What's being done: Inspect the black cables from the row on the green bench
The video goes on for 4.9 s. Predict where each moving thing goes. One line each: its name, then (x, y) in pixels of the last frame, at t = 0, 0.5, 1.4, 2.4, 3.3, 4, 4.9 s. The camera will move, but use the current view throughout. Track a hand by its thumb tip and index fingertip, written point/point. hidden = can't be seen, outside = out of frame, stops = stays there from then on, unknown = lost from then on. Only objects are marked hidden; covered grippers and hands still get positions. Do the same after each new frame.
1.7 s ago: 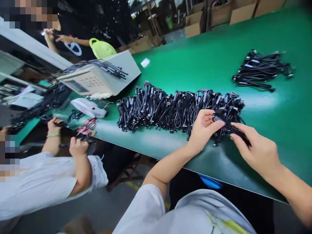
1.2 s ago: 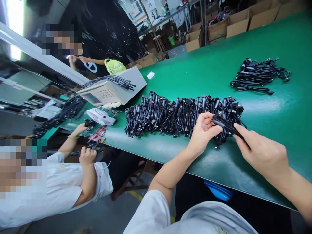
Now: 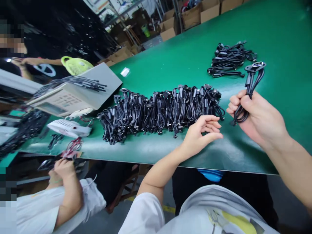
bundled black cable: (248, 93) (232, 108) (276, 91) (228, 124) (221, 125) (243, 104) (249, 114)
bundled black cable: hidden hidden (218, 119) (214, 127) (208, 126) (229, 104) (232, 108)
left hand: (226, 135)/(218, 118) (226, 132)/(229, 137) (216, 126)/(213, 119) (208, 121)/(202, 108) (195, 114)/(199, 113) (230, 136)/(223, 137) (226, 133)/(229, 139)
right hand: (236, 97)/(238, 99) (221, 110)/(224, 113) (245, 94)/(239, 96) (215, 132)/(206, 135) (211, 128)/(206, 133) (226, 108)/(221, 111) (215, 122)/(223, 122)

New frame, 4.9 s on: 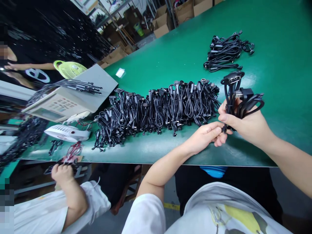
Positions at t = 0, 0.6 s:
bundled black cable: (250, 105) (265, 64)
bundled black cable: (231, 101) (260, 61)
left hand: (226, 127)/(230, 134) (237, 147)/(242, 142)
right hand: (214, 116)/(223, 116) (252, 67)/(261, 66)

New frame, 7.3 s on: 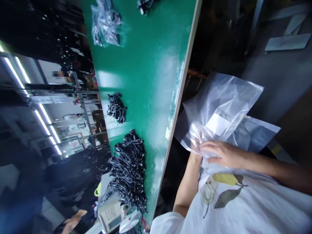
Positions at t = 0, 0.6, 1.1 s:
bunch of clear plastic bags: (244, 135) (221, 136) (215, 138)
clear plastic bag with white label: (223, 110) (205, 115) (285, 178)
left hand: (199, 134)/(202, 136) (198, 137)/(196, 131) (202, 143)/(203, 135)
right hand: (206, 154)/(202, 146) (209, 134)/(207, 131) unknown

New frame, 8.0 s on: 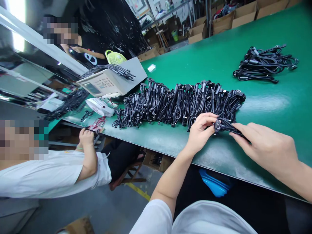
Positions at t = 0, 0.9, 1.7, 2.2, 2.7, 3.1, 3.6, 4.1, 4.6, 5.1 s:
bundled black cable: (230, 129) (243, 124) (278, 117) (285, 123) (289, 126) (251, 129) hidden hidden hidden hidden
bundled black cable: hidden hidden hidden hidden hidden hidden hidden hidden (255, 122) (233, 136)
left hand: (221, 127)/(220, 123) (225, 136)/(216, 114) (244, 146)/(242, 152) (243, 143)/(243, 149) (243, 141)/(240, 148) (246, 151)/(240, 154) (247, 149)/(246, 153) (251, 162)/(251, 159) (239, 137)/(235, 135) (242, 141)/(224, 137)
right hand: (233, 133)/(235, 125) (242, 123)/(237, 123) unknown

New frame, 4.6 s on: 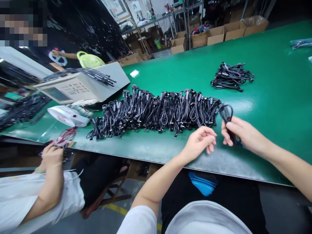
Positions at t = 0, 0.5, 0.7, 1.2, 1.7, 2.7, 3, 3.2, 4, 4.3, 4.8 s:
bundled black cable: (229, 124) (214, 136) (217, 137) (216, 137) (218, 140) (216, 144) (235, 129) (237, 127) (247, 126) (230, 121) hidden
left hand: (218, 137)/(215, 136) (221, 140)/(207, 138) (214, 134)/(209, 133) (214, 134)/(212, 131) (211, 134)/(211, 131) (206, 130)/(208, 129) (221, 146)/(215, 135) (232, 160)/(222, 148) (214, 134)/(211, 128) (207, 130)/(208, 126) (177, 117)/(170, 110)
right hand: (224, 123)/(223, 129) (218, 145)/(216, 140) (217, 145)/(213, 136) (214, 142)/(211, 146) (214, 143)/(209, 145) (213, 148)/(212, 155) (228, 126)/(225, 127) (229, 125)/(227, 122) (227, 127)/(237, 128) (214, 113)/(217, 120) unknown

